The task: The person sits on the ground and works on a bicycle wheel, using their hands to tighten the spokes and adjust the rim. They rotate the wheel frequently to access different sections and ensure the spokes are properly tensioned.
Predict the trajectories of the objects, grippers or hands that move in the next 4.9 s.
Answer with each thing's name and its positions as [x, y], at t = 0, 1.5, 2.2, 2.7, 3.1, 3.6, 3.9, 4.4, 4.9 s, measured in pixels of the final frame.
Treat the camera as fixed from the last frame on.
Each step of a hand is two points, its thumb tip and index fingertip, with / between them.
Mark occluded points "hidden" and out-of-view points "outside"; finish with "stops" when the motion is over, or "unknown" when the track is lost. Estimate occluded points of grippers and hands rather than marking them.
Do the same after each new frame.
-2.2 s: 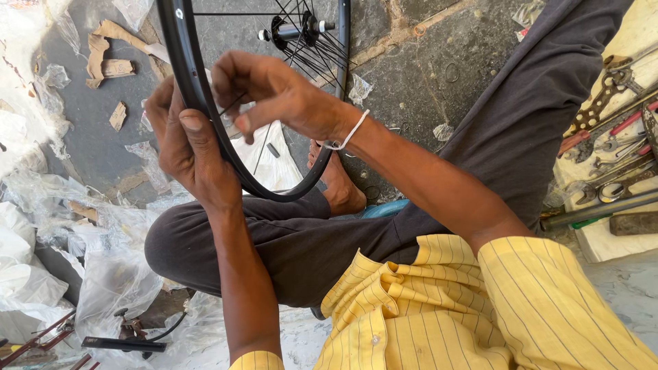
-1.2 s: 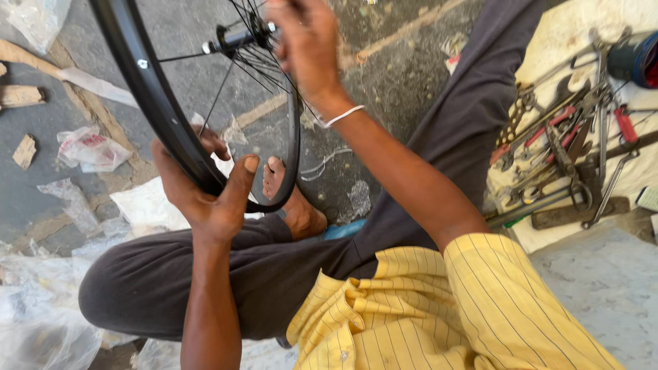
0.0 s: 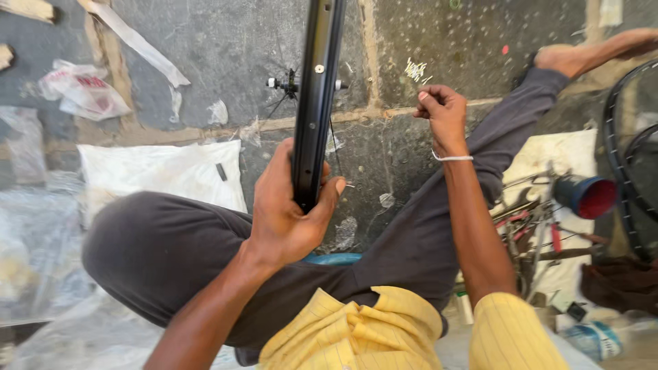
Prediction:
black spoked bicycle wheel: [314, 87] [350, 147] [361, 163] [357, 161] [358, 158] [365, 159] [364, 157] [372, 157] [374, 150]
small silver spoke nipple: [422, 90] hidden [294, 208] hidden hidden hidden hidden hidden hidden
left hand: [339, 180]/[314, 157] [290, 209]/[298, 181] [289, 214]/[289, 192] [273, 216]/[283, 198] [269, 211]/[282, 187] [295, 196]/[289, 155] [297, 197]/[291, 153] [306, 192]/[300, 155] [318, 150]/[310, 115]
right hand: [422, 92]/[419, 89] [301, 176]/[280, 181] [304, 172]/[297, 192] [304, 167]/[297, 189] [304, 165]/[295, 187] [304, 190]/[268, 182] [295, 207]/[277, 185] [310, 200]/[277, 176] [303, 195]/[316, 166]

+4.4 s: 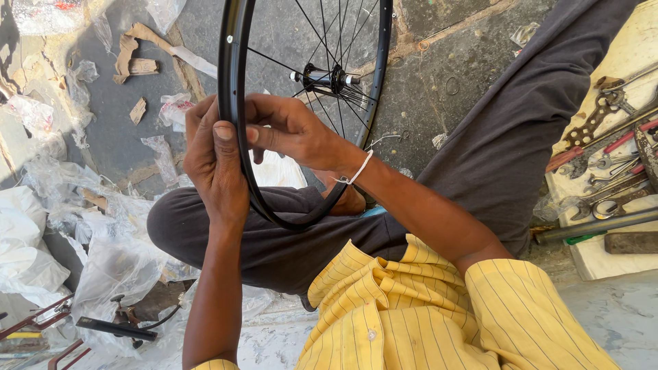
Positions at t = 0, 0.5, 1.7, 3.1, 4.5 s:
black spoked bicycle wheel: [311, 80] [303, 72] [318, 69] [319, 68] [282, 18]
left hand: [225, 129]/[236, 98] [223, 88]/[232, 59] [356, 182]/[309, 130] [338, 156]/[284, 115] [326, 121]/[292, 96]
right hand: [250, 137]/[229, 124] [310, 141]/[319, 110] [356, 119]/[350, 122] [381, 113]/[380, 83] outside

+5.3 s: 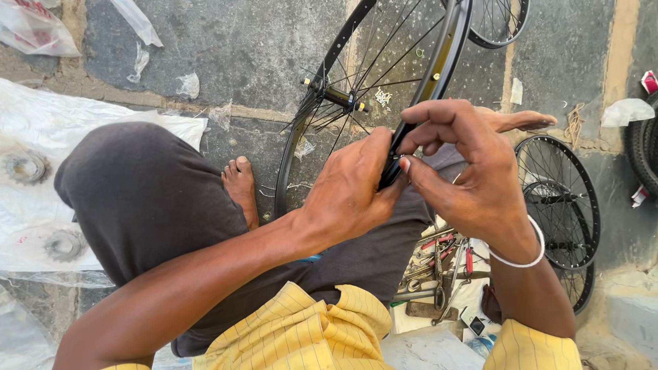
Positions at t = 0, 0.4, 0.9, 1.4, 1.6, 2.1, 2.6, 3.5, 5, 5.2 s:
black spoked bicycle wheel: [360, 98] [358, 103] [368, 113] [370, 120] [389, 121] [390, 125] [389, 124] [391, 57] [374, 87] [356, 96]
left hand: [406, 171]/[386, 154] [403, 176]/[390, 155] [399, 176]/[385, 158] [343, 183]/[336, 140] [336, 190]/[324, 144] [329, 181]/[313, 135] [332, 193]/[307, 130] [372, 142]/[351, 128] [402, 157]/[387, 127] [350, 154]/[352, 130]
right hand: [407, 164]/[412, 113] [410, 169]/[411, 150] [396, 170]/[404, 164] [314, 162]/[291, 175] [347, 189]/[312, 173] [354, 189]/[322, 167] [336, 196]/[319, 158] [391, 115]/[399, 110] [395, 141]/[413, 112] [344, 135]/[331, 133]

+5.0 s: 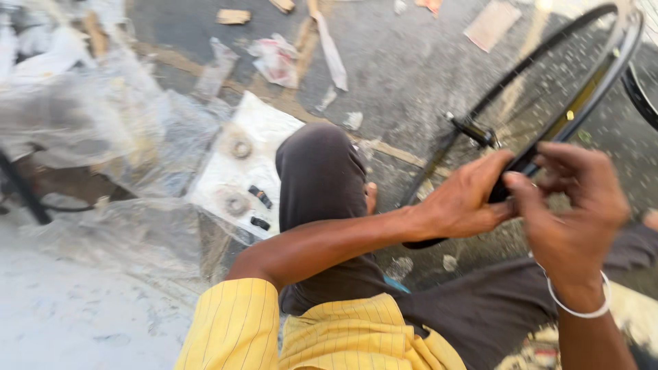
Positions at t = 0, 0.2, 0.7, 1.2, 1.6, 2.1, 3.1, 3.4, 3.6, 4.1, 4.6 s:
black spoked bicycle wheel: [514, 128] [491, 135] [492, 157] [482, 165] [485, 166] [497, 165] [491, 164] stops
left hand: [522, 204]/[515, 170] [466, 180]/[476, 164] [426, 151]/[421, 149] [405, 135]/[398, 156] [412, 143]/[403, 158] [425, 167]/[423, 151] [410, 166]/[424, 160] stops
right hand: [519, 176]/[548, 154] [466, 169]/[454, 164] [430, 161]/[417, 173] [418, 156]/[409, 169] [421, 158]/[412, 171] [429, 158]/[417, 174] stops

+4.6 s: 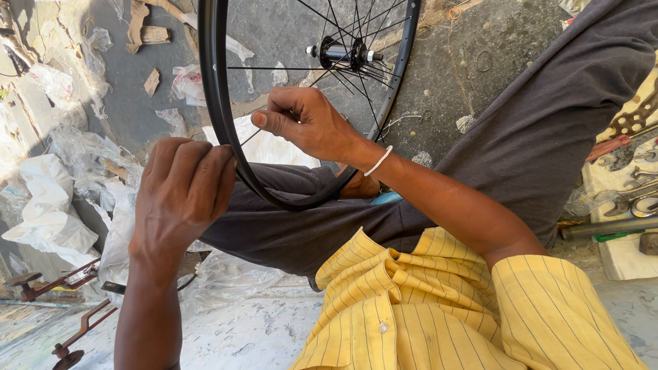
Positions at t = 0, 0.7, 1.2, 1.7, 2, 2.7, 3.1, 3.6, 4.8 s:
left hand: [230, 155]/[226, 146] [229, 160]/[223, 155] [230, 158]/[225, 150] [229, 158]/[225, 147] [230, 157]/[227, 150] [232, 157]/[224, 148] [227, 163]/[223, 157] [231, 164]/[227, 154] [233, 150]/[249, 111]
right hand: [256, 123]/[280, 134] [255, 126]/[276, 135] [257, 124]/[277, 134] [256, 123]/[278, 134] [255, 124]/[280, 135] [259, 124]/[280, 135] [256, 126]/[278, 135] [258, 126]/[283, 135] [259, 154]/[246, 132]

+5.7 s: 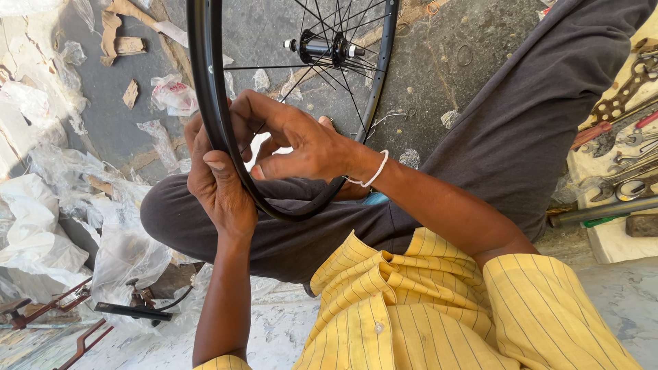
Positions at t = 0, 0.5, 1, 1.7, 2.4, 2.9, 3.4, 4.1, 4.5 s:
black spoked bicycle wheel: [306, 49] [312, 48] [312, 38] outside outside outside outside [282, 9] [284, 26]
left hand: [213, 158]/[227, 112] [219, 159]/[231, 111] [222, 101]/[249, 66] [265, 59]/[287, 22] [366, 150]/[302, 104] [327, 93]/[274, 60] [326, 95]/[271, 59] [310, 107]/[288, 58] [297, 148]/[265, 137]
right hand: [249, 164]/[235, 141] [246, 154]/[235, 150] [314, 95]/[319, 72] outside [355, 112]/[345, 84] [348, 6]/[365, 22] [355, 10]/outside [334, 42]/[338, 27] outside

